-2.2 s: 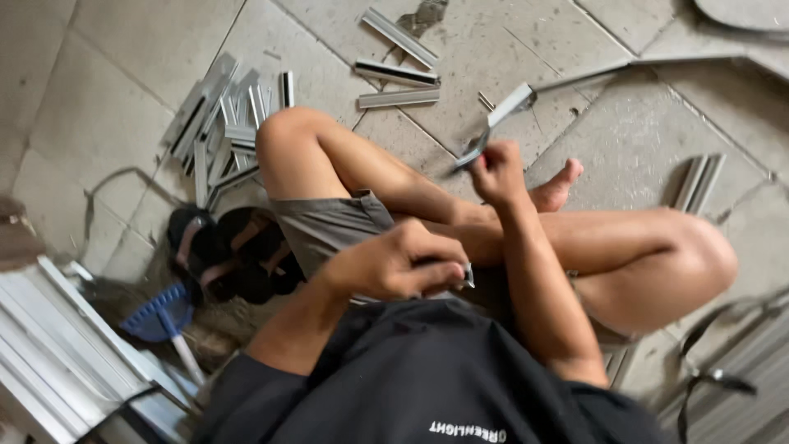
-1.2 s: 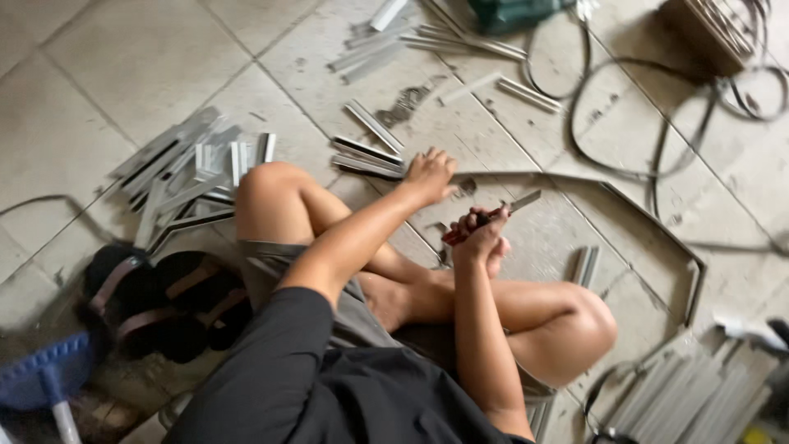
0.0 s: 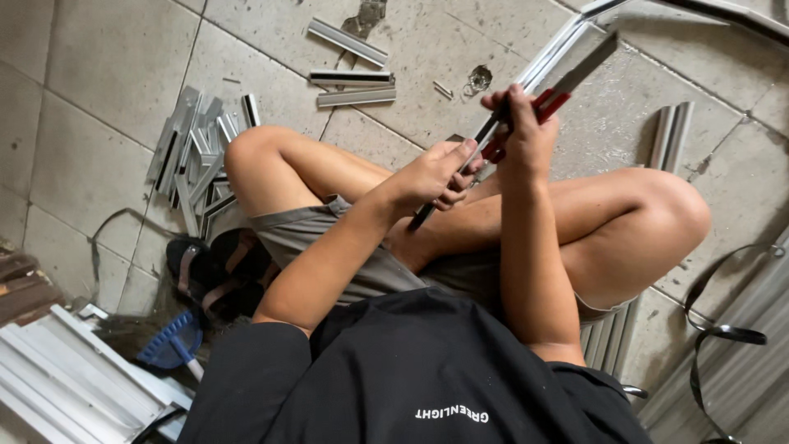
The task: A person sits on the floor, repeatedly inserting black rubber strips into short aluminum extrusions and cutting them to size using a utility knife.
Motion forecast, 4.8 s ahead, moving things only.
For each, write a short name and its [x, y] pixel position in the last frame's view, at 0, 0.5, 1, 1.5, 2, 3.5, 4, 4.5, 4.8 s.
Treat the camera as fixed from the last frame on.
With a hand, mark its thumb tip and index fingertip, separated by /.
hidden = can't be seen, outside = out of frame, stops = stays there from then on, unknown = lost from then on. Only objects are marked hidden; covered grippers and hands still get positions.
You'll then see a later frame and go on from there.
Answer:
red utility knife: [546, 105] [533, 103] [542, 107] [546, 114] [551, 108] [530, 124] [564, 100] [504, 120] [495, 119]
long black rubber strip threaded through aluminum pieces: [592, 15] [623, 15] [610, 21] [623, 22] [625, 15] [665, 23] [601, 4] [569, 28] [525, 38]
short aluminum extrusion: [478, 142] [459, 150] [473, 129] [508, 129] [512, 127] [466, 158] [475, 160] [432, 176] [428, 180]
short aluminum extrusion: [551, 52] [515, 79] [554, 37] [571, 39] [569, 39] [526, 80] [568, 42] [464, 70] [454, 72]
short aluminum extrusion: [610, 5] [582, 31] [666, 23] [675, 25] [676, 17] [580, 24] [662, 4] [542, 31] [543, 30]
left hand: [473, 135]/[475, 168] [464, 137]/[466, 168] [433, 171]/[430, 190] [461, 180]/[459, 197] [459, 192]/[456, 207] [480, 136]/[482, 159] [468, 173]/[464, 194] [446, 149]/[445, 171] [443, 153]/[449, 174]
right hand: [514, 85]/[499, 100] [496, 88]/[485, 95] [508, 83]/[507, 71] [549, 101]/[504, 112] [553, 85]/[513, 111] [496, 114]/[474, 117] [542, 79]/[523, 87] [470, 109]/[459, 110] [456, 112]/[450, 117]

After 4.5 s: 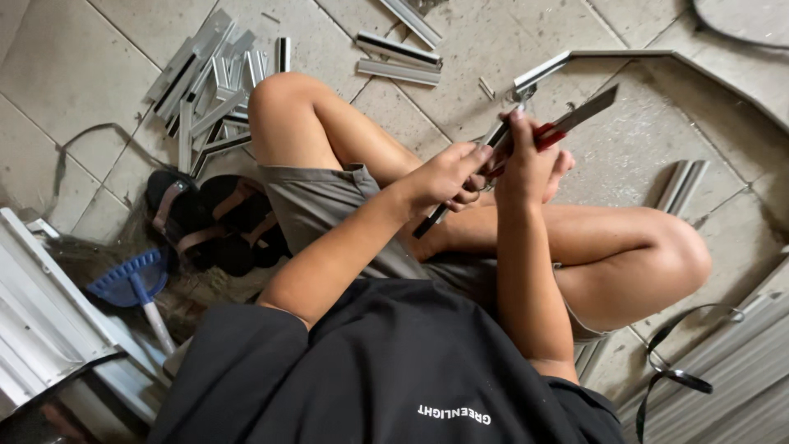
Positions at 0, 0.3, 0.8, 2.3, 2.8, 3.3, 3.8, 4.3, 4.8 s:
red utility knife: [551, 132] [543, 128] [541, 133] [492, 162] [490, 161] [508, 132] [559, 128] [574, 140] [565, 129]
long black rubber strip threaded through aluminum pieces: [666, 53] [618, 52] [654, 52] [711, 79] [699, 76] [696, 91] [696, 91] outside outside
short aluminum extrusion: [475, 166] [469, 170] [471, 170] [447, 150] [437, 149] [291, 73] [224, 78] stops
short aluminum extrusion: [542, 69] [532, 68] [528, 68] [537, 88] [533, 95] [504, 81] [504, 81] [623, 78] [528, 131]
short aluminum extrusion: [620, 53] [620, 53] [619, 52] [613, 68] [605, 75] [600, 76] [600, 76] [724, 82] [576, 92]
short aluminum extrusion: hidden hidden hidden [710, 84] [701, 81] [698, 93] [698, 93] outside [648, 89]
left hand: [489, 145]/[482, 167] [486, 148]/[483, 171] [487, 144]/[479, 171] [465, 133]/[464, 158] [466, 139]/[458, 167] [333, 88]/[342, 82] [382, 46]/[380, 24] [544, 99]/[536, 105] [516, 127]/[512, 131]
right hand: [522, 112]/[508, 111] [509, 111]/[497, 116] [512, 111]/[506, 117] [497, 148]/[483, 173] [483, 165]/[492, 170] [509, 120]/[482, 148] [595, 121]/[532, 122] [576, 108]/[556, 107] [545, 105]/[518, 102]

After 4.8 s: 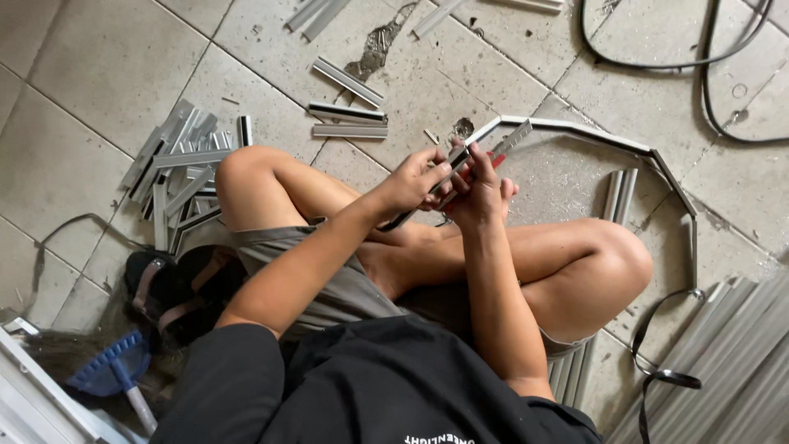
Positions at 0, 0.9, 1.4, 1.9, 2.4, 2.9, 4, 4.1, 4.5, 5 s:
red utility knife: [493, 160] [516, 156] [480, 170] [487, 164] [493, 165] [489, 161] [478, 164] [475, 164] [476, 165] [480, 176]
long black rubber strip threaded through aluminum pieces: [604, 136] [577, 102] [546, 139] [550, 129] [549, 123] [552, 129] [539, 127] [533, 128] [532, 127] [544, 121]
short aluminum extrusion: [450, 169] [445, 196] [411, 209] [418, 198] [423, 202] [421, 202] [409, 196] [408, 196] [409, 198] [411, 177]
short aluminum extrusion: [486, 131] [510, 123] [479, 132] [479, 119] [478, 116] [480, 118] [477, 119] [476, 119] [476, 119] [484, 118]
short aluminum extrusion: [540, 122] [567, 100] [551, 122] [555, 115] stops
left hand: [454, 164]/[454, 167] [458, 189]/[455, 207] [444, 175]/[445, 194] [443, 171]/[447, 192] [444, 177]/[447, 196] [442, 174]/[446, 195] [430, 168]/[432, 192] [431, 168]/[432, 193] [432, 167]/[432, 195] [422, 172]/[427, 189]
right hand: [470, 143]/[450, 143] [487, 141]/[487, 154] [441, 157]/[443, 163] [450, 155]/[453, 166] [462, 150]/[464, 155] [458, 147]/[458, 149] [440, 154]/[442, 162] [438, 154]/[439, 160] stops

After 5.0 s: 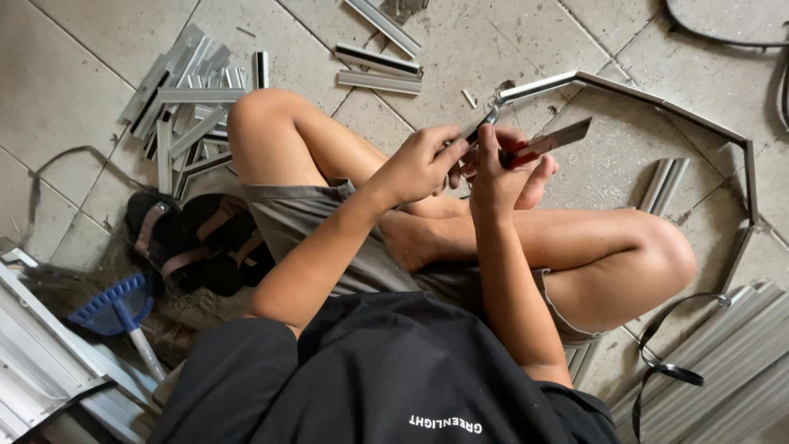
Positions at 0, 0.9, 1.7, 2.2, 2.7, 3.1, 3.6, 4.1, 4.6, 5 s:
red utility knife: [524, 153] [472, 175] [450, 165] [446, 157] [453, 152] [456, 129] [524, 142] [535, 143] [578, 152] [588, 154]
long black rubber strip threaded through aluminum pieces: [666, 105] [643, 137] [618, 110] [533, 102] [533, 102] [533, 102] [533, 102] outside outside outside
short aluminum extrusion: [454, 148] [414, 171] [383, 185] [397, 207] [260, 147] [175, 102] [206, 143] stops
short aluminum extrusion: [538, 86] [521, 121] [503, 117] [483, 110] [483, 110] [483, 110] [483, 110] [519, 122] [527, 151] [530, 160]
short aluminum extrusion: [621, 89] [596, 113] [585, 113] [587, 118] [587, 118] [587, 118] [587, 118] [593, 107] [624, 114] [623, 116]
left hand: [464, 142]/[465, 162] [437, 170]/[440, 191] [410, 169]/[410, 194] [426, 200]/[439, 209] [305, 141]/[325, 116] [195, 105]/[201, 75] [437, 82]/[440, 62] [495, 136]/[495, 129] [476, 173]/[475, 179] [483, 194]/[472, 193]
right hand: [474, 119]/[480, 127] [463, 179]/[458, 185] [445, 170]/[458, 177] [433, 149]/[433, 168] [453, 135]/[437, 162] [464, 116]/[435, 153] [570, 130]/[514, 136] [547, 103]/[533, 100] [571, 116]/[561, 114] [577, 120]/[558, 117]

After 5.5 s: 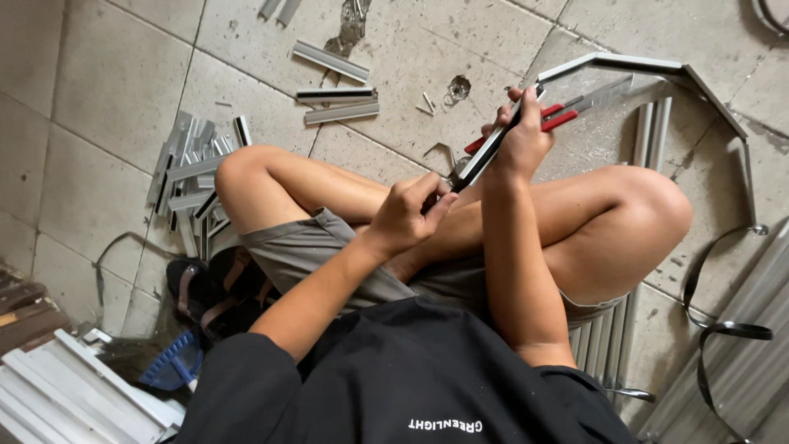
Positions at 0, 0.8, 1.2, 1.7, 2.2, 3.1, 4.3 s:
red utility knife: [555, 116] [541, 127] [557, 137] [583, 155] [591, 156] [601, 138] [489, 137]
long black rubber strip threaded through aluminum pieces: [684, 69] [675, 73] [680, 82] [677, 99] [667, 97] [630, 92] [562, 66]
short aluminum extrusion: [493, 142] [481, 140] [469, 167] [482, 181] [494, 184] [468, 230] [431, 194]
short aluminum extrusion: [567, 67] [540, 89] [544, 107] [559, 125] [559, 131] [582, 105] [473, 91]
left hand: [454, 196]/[446, 200] [463, 160]/[462, 169] [501, 139]/[498, 154] [510, 168]/[505, 190] [519, 172]/[515, 194] [496, 196]/[489, 217] [440, 163]/[449, 179]
right hand: [531, 87]/[512, 94] [535, 100]/[502, 90] [522, 109]/[516, 130] [557, 131]/[544, 148] [566, 128]/[550, 144] [583, 112]/[570, 134] [449, 137]/[456, 137]

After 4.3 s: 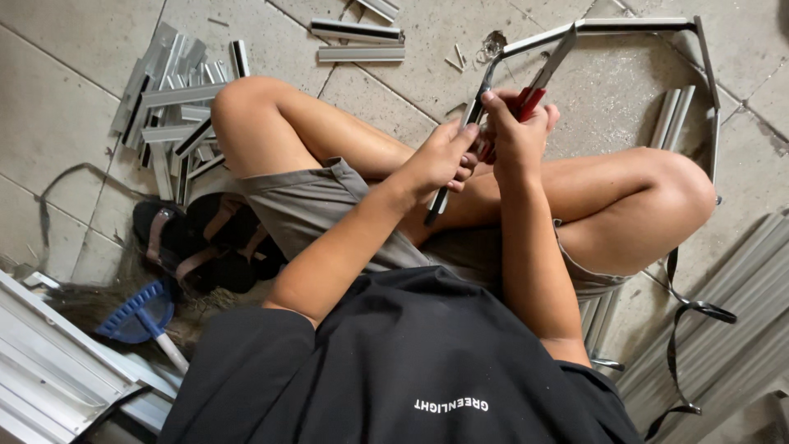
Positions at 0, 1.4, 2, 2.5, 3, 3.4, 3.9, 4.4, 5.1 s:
red utility knife: [530, 99] [511, 97] [506, 126] [483, 150] [481, 114] [469, 109] [496, 86] [540, 89] [562, 106]
long black rubber strip threaded through aluminum pieces: [641, 25] [626, 24] [680, 22] [662, 37] [645, 41] [645, 41] [645, 41] [671, 41] [656, 46]
short aluminum extrusion: [459, 154] [441, 146] [442, 121] [432, 123] [438, 214] [302, 108] [163, 88] [175, 114] [175, 114]
short aluminum extrusion: [539, 39] [498, 33] [535, 32] [534, 57] [505, 12] [505, 12] [505, 12] [578, 17] [604, 116]
left hand: [476, 120]/[482, 139] [471, 123]/[471, 141] [460, 118]/[467, 139] [450, 129]/[452, 154] [484, 230]/[479, 229] [344, 127]/[343, 144] [208, 72]/[183, 71] [500, 53]/[504, 29] [450, 161]/[454, 157]
right hand: [488, 93]/[493, 94] [477, 93]/[481, 113] [490, 113]/[486, 148] [472, 160]/[489, 167] [472, 116]/[485, 135] [468, 100]/[457, 126] [493, 71]/[464, 108] [572, 69]/[518, 83] [539, 78]/[535, 78]

